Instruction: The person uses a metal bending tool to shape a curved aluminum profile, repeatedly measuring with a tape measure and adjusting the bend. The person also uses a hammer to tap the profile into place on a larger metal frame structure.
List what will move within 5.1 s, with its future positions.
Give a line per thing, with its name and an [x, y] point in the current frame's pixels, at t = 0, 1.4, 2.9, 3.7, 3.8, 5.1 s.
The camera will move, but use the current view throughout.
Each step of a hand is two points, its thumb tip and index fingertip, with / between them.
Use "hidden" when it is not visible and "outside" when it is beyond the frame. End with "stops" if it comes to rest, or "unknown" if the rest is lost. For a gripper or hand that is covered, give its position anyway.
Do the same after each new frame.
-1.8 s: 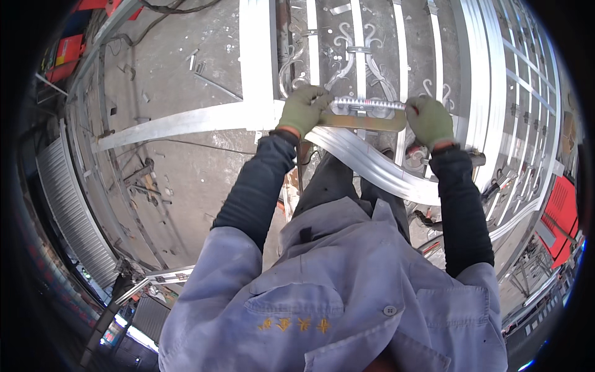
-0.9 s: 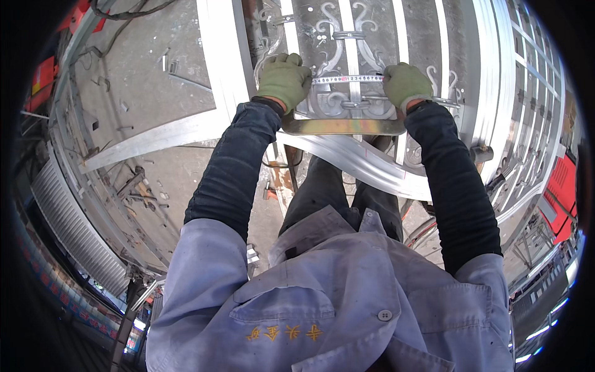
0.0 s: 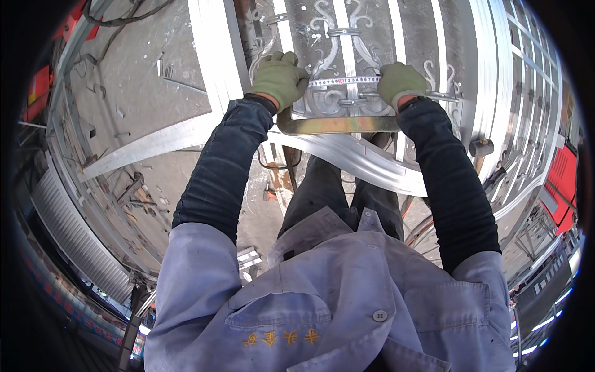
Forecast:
red tape measure: [351, 80] [356, 102] [350, 101] [357, 196] [359, 196] [414, 182]
large brass-colored C-clamp: [338, 125] [338, 125] [338, 125] [338, 125] [338, 125] [347, 113]
left hand: [304, 81]/[302, 79] [303, 100]/[303, 94] [308, 98]/[304, 98] [369, 200]/[369, 188] [371, 201]/[371, 190] [349, 126]/[342, 116]
right hand: [387, 79]/[387, 77] [392, 97]/[391, 96] [384, 98]/[387, 96] [373, 205]/[371, 198] [371, 210]/[369, 201] [411, 184]/[405, 174]

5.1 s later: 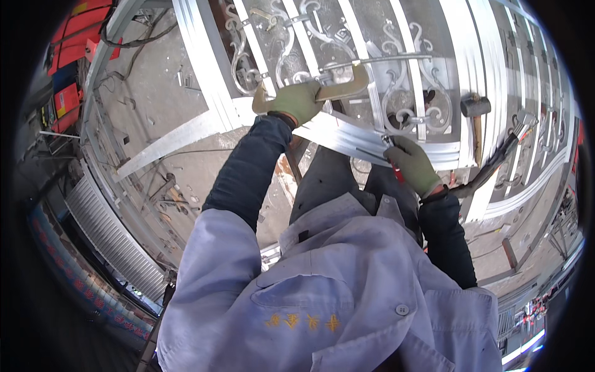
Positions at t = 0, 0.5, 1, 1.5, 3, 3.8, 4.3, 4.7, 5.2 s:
red tape measure: [391, 149] [390, 149] [396, 148] [409, 146] hidden [498, 143] stops
large brass-colored C-clamp: [323, 92] [320, 93] [309, 91] stops
thin black marking pen: [372, 154] [372, 152] [377, 152] [386, 152] [491, 103] [467, 133] [448, 153] [438, 160] [427, 184]
left hand: [321, 102]/[315, 94] [298, 100]/[298, 83] [359, 166]/[352, 167] [342, 140]/[334, 150] [295, 216]/[290, 216] [347, 215]/[350, 217] [334, 213]/[335, 212] [320, 211]/[318, 203] [319, 225]/[320, 223]
right hand: [390, 151]/[386, 144] [388, 150]/[386, 143] [393, 149]/[390, 143] [404, 149]/[396, 142] [490, 112]/[494, 106] [460, 121]/[462, 111] [456, 145]/[459, 136] [440, 161]/[446, 152] [426, 167]/[431, 157]

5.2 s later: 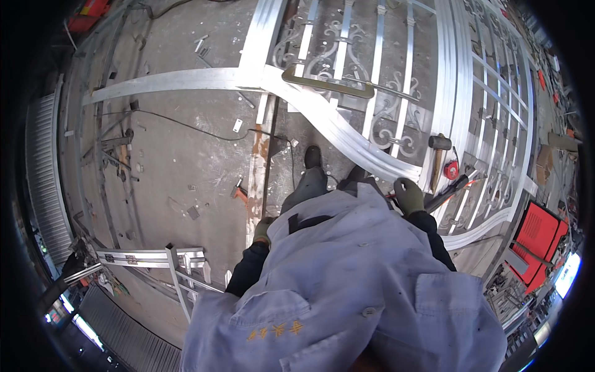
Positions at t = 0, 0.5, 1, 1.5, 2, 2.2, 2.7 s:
large brass-colored C-clamp: [328, 86] [328, 88] [332, 94] [334, 96] [331, 100] [327, 100] [331, 97]
left hand: [276, 217]/[276, 218] [277, 175]/[279, 180] [309, 85]/[312, 101] [323, 82]/[332, 90] stops
right hand: [396, 181]/[400, 178] [423, 93]/[421, 104] [425, 87]/[421, 98] [439, 102]/[434, 109] [419, 99]/[418, 101] [419, 99]/[417, 98] [422, 101]/[423, 101]

